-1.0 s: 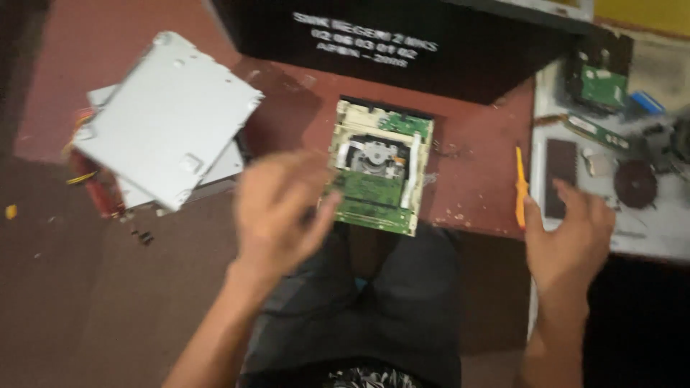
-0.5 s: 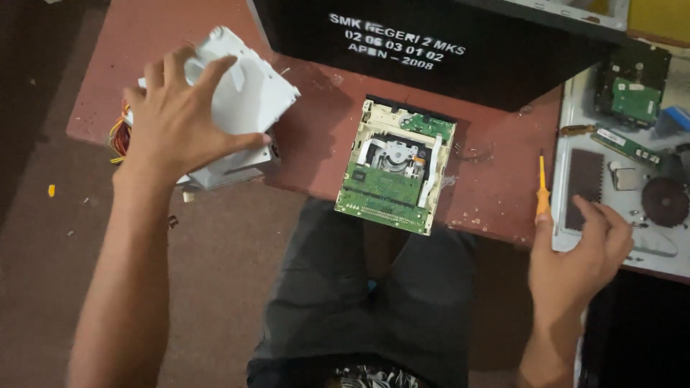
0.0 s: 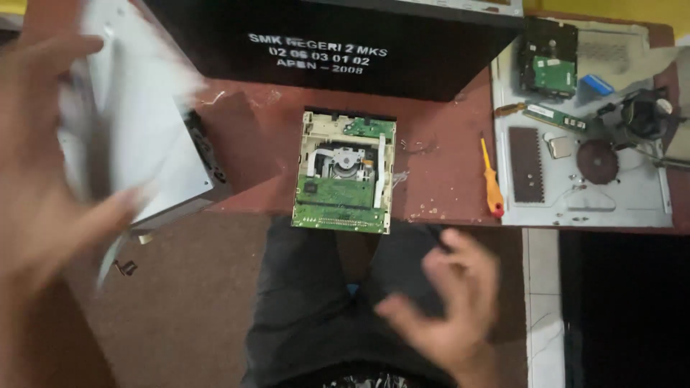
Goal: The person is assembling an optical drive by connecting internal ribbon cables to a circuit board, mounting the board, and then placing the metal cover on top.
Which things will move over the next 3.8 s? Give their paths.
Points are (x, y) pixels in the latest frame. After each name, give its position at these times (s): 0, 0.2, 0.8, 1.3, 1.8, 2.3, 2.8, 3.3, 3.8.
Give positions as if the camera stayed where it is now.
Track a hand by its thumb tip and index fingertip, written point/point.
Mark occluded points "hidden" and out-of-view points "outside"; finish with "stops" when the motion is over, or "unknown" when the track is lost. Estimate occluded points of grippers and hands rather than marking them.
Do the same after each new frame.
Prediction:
silver metal drive cover: (135, 135) (322, 210) (344, 175) (332, 159) (335, 159) (335, 159) (334, 161) (332, 153) (343, 152)
left hand: (181, 169)/(126, 61) (328, 201)/(320, 139) (306, 161)/(326, 157) (300, 146)/(318, 150) (303, 146)/(321, 149) (331, 211)/(310, 147) (337, 229)/(307, 153) (331, 221)/(291, 127) (341, 219)/(301, 131)
right hand: (394, 291)/(435, 260) (317, 313)/(317, 260) (352, 214)/(326, 193) (344, 199)/(318, 180) (350, 198)/(322, 182) (331, 230)/(325, 183) (337, 228)/(328, 186) (327, 220)/(323, 177) (340, 220)/(333, 176)

